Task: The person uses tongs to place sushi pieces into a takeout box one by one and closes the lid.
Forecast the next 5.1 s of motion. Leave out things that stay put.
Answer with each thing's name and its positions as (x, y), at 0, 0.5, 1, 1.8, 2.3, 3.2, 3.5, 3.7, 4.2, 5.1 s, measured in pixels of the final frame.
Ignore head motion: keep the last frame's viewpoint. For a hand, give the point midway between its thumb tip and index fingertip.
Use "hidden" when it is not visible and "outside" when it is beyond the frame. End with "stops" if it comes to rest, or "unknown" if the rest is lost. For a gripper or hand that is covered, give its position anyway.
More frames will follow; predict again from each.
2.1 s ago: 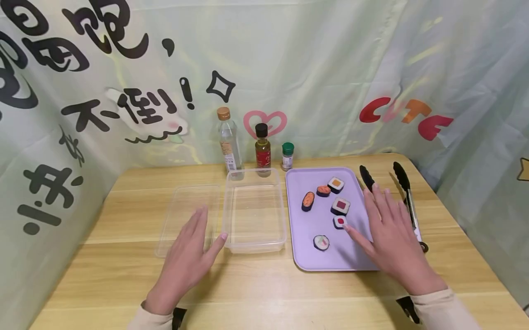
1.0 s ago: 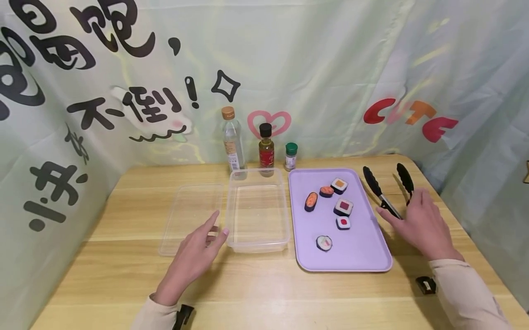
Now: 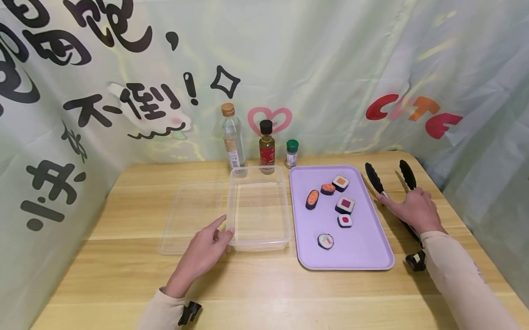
black-tipped metal tongs: (397, 198) (398, 198) (401, 200) (389, 213) (380, 219) (377, 220) (379, 219) (380, 214) (380, 216) (377, 218)
right hand: (402, 200) (405, 198) (412, 198) (399, 218) (389, 223) (382, 223) stops

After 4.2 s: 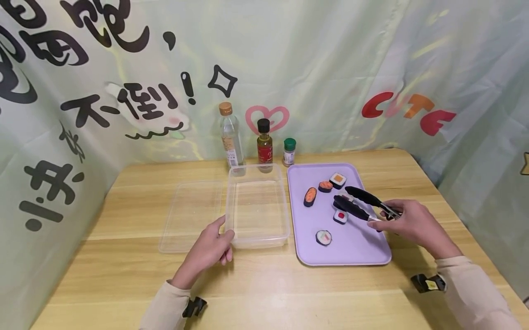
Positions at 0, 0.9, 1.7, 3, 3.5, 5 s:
black-tipped metal tongs: (376, 211) (374, 214) (364, 195) (275, 179) (264, 187) (268, 184)
square sushi roll with dark red center: (341, 202) (344, 199) (334, 184) (251, 181) (243, 191) (247, 199)
right hand: (382, 218) (379, 218) (368, 200) (282, 185) (270, 193) (273, 189)

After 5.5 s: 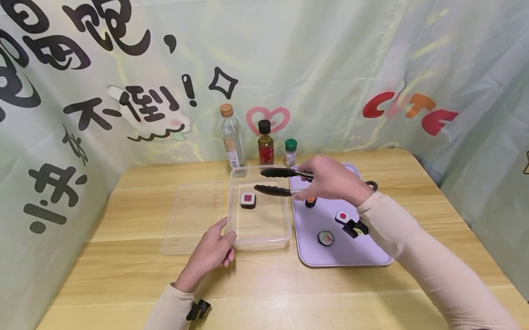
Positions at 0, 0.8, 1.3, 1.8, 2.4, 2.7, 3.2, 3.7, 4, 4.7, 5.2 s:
black-tipped metal tongs: (293, 182) (338, 198) (339, 203) (340, 207) (341, 207) (341, 207) (343, 199) (341, 190) (337, 186) (301, 186) (280, 195)
oval sushi with orange roe topping: (311, 201) (311, 201) (311, 201) (311, 201) (313, 196) (313, 196) (314, 188) (310, 179) (303, 175) (268, 181) (249, 194)
right hand: (301, 187) (345, 201) (347, 206) (346, 210) (347, 211) (349, 211) (351, 204) (348, 194) (342, 190) (308, 189) (288, 198)

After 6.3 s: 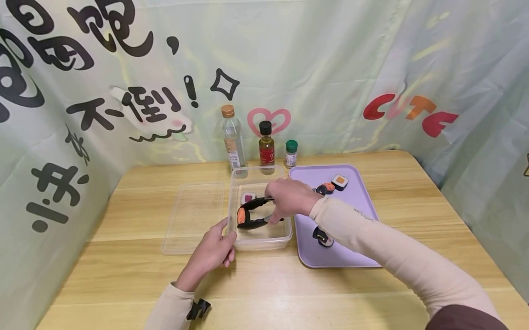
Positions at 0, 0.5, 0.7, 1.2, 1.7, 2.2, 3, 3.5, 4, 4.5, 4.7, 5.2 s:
black-tipped metal tongs: (264, 212) (263, 212) (263, 212) (265, 211) (267, 208) (286, 200) (338, 209) (366, 218) (372, 225) stops
right hand: (276, 217) (273, 218) (274, 218) (275, 217) (279, 214) (293, 203) (345, 215) (371, 224) (379, 230) stops

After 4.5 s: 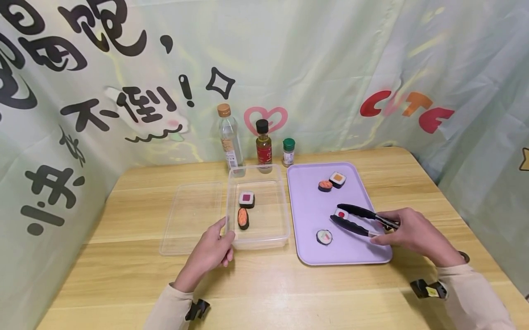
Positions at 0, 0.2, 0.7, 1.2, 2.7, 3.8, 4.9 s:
black-tipped metal tongs: (372, 225) (372, 225) (370, 221) (364, 211) (314, 178) (277, 199) (277, 202)
small sushi roll with bright red center: (341, 214) (342, 215) (340, 212) (332, 203) (283, 178) (257, 206) (261, 214)
right hand: (380, 230) (380, 230) (379, 227) (371, 216) (320, 182) (286, 205) (285, 206)

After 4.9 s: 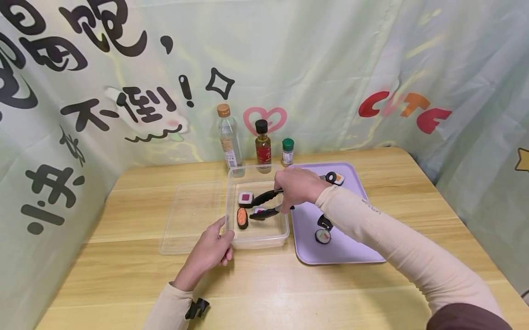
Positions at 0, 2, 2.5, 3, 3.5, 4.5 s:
black-tipped metal tongs: (276, 202) (366, 180) (368, 185) (367, 187) (366, 188) (360, 176)
square sushi roll with orange center: (339, 180) (339, 180) (339, 180) (339, 180) (337, 178) (328, 168)
right hand: (284, 205) (369, 182) (373, 189) (373, 190) (371, 190) (365, 180)

